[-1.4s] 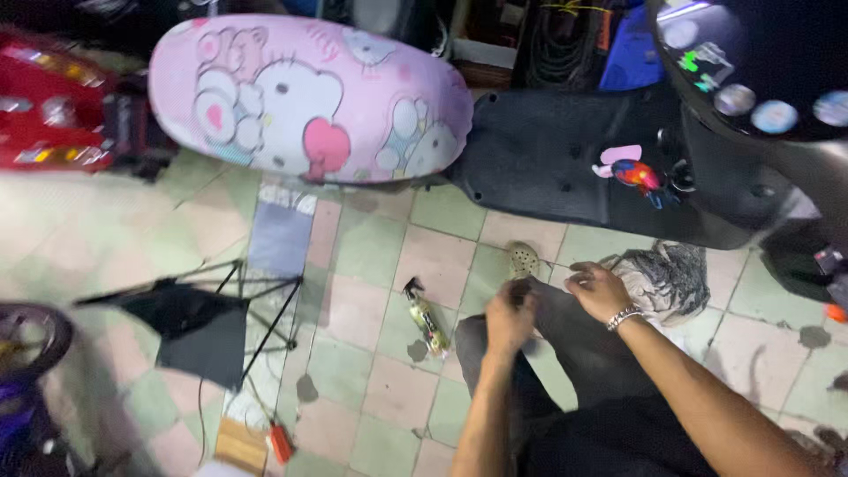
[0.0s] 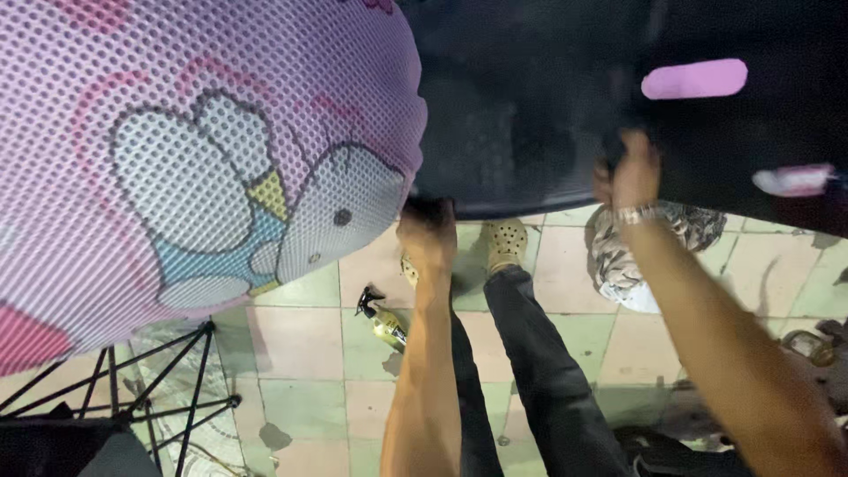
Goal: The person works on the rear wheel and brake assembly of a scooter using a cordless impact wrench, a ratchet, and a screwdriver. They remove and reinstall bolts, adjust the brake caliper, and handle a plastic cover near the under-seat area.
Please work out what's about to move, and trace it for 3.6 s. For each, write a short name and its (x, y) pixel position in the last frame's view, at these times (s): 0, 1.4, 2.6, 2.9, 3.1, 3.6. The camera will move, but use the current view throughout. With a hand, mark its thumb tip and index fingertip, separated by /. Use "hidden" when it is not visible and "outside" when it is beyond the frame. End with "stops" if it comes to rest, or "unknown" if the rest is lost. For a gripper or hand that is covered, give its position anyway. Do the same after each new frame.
dark grey plastic floorboard cover: (510, 113) (371, 225) stops
orange cable with fuse holder: hidden hidden (494, 85) (494, 85) (494, 85) (513, 107)
short orange wire: hidden hidden (473, 146) (493, 126) (493, 138) hidden
left hand: (446, 197)/(415, 191) (348, 326)/(338, 320) (417, 220)/(407, 207) (481, 125)/(482, 114) (482, 99)/(479, 88) (513, 74)/(507, 69)
right hand: (629, 116)/(608, 148) (516, 333)/(503, 338) (461, 294)/(461, 279) (470, 279)/(468, 269) (467, 286)/(464, 277) (463, 289)/(456, 280)

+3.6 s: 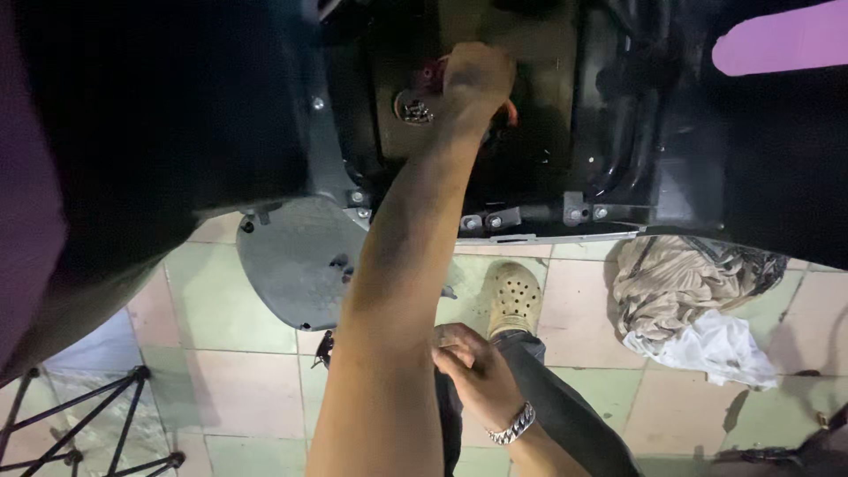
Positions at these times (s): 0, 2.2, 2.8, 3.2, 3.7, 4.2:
orange cable with fuse holder: (507, 106) (381, 312) stops
short orange wire: hidden (474, 140) (361, 264) hidden hidden hidden
left hand: (507, 62)/(499, 54) (453, 128)/(425, 86) (336, 293)/(315, 287) (444, 97)/(435, 53) (442, 51)/(429, 43) unknown
right hand: (437, 354)/(429, 339) (421, 373)/(418, 357) (412, 377)/(413, 360) (419, 371)/(417, 355) (411, 376)/(408, 366) (416, 376)/(410, 367)

